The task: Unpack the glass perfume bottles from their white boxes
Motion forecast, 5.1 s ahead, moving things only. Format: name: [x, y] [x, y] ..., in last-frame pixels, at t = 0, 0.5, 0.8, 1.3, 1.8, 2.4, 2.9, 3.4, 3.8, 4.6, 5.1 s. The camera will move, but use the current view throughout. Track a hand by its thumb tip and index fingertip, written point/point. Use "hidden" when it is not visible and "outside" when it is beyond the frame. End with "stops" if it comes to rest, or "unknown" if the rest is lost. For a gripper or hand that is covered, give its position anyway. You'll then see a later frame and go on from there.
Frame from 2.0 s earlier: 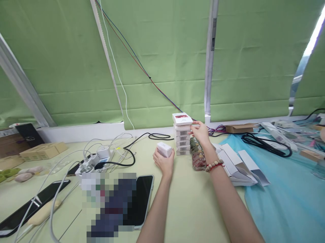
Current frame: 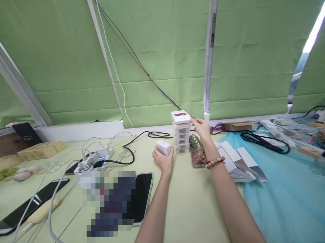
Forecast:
white perfume box with dark picture: [164, 147] [164, 147] [163, 148] [169, 150] [166, 149] [170, 149] stops
left hand: [171, 148]/[157, 145] [171, 148]/[157, 146] [171, 148]/[156, 146] [177, 151]/[163, 144] [176, 151]/[160, 144] [178, 153]/[163, 144] stops

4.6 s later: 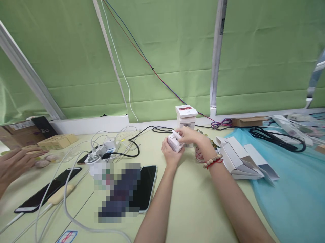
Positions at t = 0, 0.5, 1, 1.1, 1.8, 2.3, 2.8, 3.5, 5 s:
right hand: [182, 141]/[177, 139] [177, 142]/[175, 139] [178, 149]/[179, 141] [178, 150]/[179, 141] [178, 150]/[179, 142] [178, 150]/[180, 143] [177, 149]/[180, 142] [171, 145]/[175, 145] [181, 142]/[178, 142]

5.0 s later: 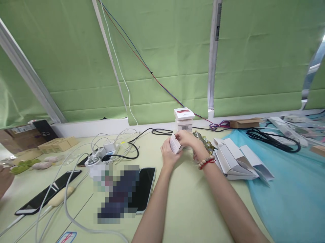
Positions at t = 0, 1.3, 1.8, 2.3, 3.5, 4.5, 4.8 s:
white perfume box with dark picture: [175, 144] [167, 144] [158, 154] stops
round glass perfume bottle: hidden [186, 142] [185, 143] [179, 147] [185, 151] stops
left hand: [180, 150]/[172, 137] [172, 148]/[168, 136] [170, 151]/[167, 139] unknown
right hand: [179, 143]/[176, 143] [186, 134]/[182, 132] [185, 137]/[181, 135] [177, 143]/[174, 141] [207, 138]/[209, 137] [206, 141]/[207, 143] [198, 137]/[198, 138]

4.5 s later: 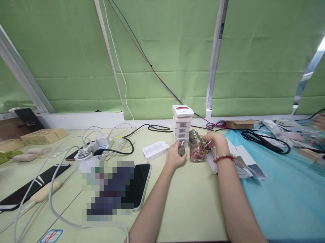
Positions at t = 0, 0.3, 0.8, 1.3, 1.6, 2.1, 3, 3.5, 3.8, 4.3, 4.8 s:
round glass perfume bottle: [181, 149] [181, 149] [177, 148] [178, 148] [179, 149] [176, 150] [172, 151] [172, 150] [174, 150] [176, 151] [176, 151]
left hand: [184, 153]/[182, 144] [184, 153]/[182, 144] [181, 149]/[178, 143] [181, 150]/[178, 142] [186, 149]/[180, 141] [184, 153]/[183, 149] [176, 150]/[177, 149] [176, 151]/[177, 149] [177, 151]/[177, 148] stops
right hand: [203, 140]/[204, 142] [196, 135]/[195, 136] [174, 141]/[176, 141] [176, 141]/[179, 143] [176, 140]/[180, 143] [178, 146]/[181, 153] [183, 142]/[181, 154] [193, 128]/[194, 129] [207, 137]/[207, 135] [208, 145]/[204, 141] [208, 140]/[203, 137]

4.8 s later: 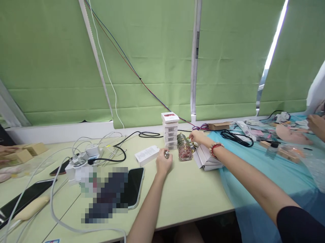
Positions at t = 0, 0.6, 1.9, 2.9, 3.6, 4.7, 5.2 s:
white perfume box with dark picture: [147, 156] [147, 156] [147, 156] [146, 156] [160, 158] [175, 153] [169, 167]
round glass perfume bottle: [167, 154] [167, 155] [175, 157] [186, 157] [190, 159] stops
white cardboard insert: hidden hidden hidden hidden hidden [205, 126] [213, 146]
left hand: [168, 155]/[169, 152] [170, 155]/[170, 152] [181, 162]/[176, 156] [161, 150]/[158, 146] [170, 160]/[157, 153] [179, 157]/[170, 144] [172, 174]/[168, 156]
right hand: [193, 141]/[189, 140] [195, 148]/[192, 149] [181, 160]/[178, 155] [191, 153]/[186, 151] [180, 156]/[177, 157] [215, 122]/[211, 123] [221, 149]/[216, 149]

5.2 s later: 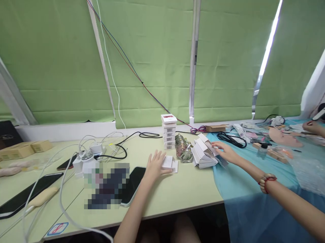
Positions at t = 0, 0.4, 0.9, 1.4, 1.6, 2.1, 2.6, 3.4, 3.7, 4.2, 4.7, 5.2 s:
white perfume box with dark picture: [167, 163] [163, 161] [163, 161] [163, 161] [163, 161] [163, 161] [163, 161] [164, 163] [168, 143] [167, 111] [164, 114] [165, 114]
left hand: [169, 170]/[166, 154] [148, 170]/[145, 162] [165, 172]/[164, 152] [138, 191]/[121, 177] [125, 191]/[105, 185] [107, 200]/[83, 206] [119, 201]/[101, 195] [167, 170]/[156, 157] [167, 148]/[157, 137] [155, 153]/[153, 148] [157, 154]/[155, 149] [169, 154]/[172, 152]
right hand: [215, 148]/[211, 148] [214, 139]/[211, 143] [188, 150]/[184, 149] [157, 185]/[157, 165] [139, 208]/[146, 173] [124, 211]/[141, 171] [143, 191]/[143, 165] [175, 158]/[176, 137] [175, 146]/[169, 135] [176, 118]/[168, 112] [168, 120]/[165, 115] [189, 156]/[190, 156]

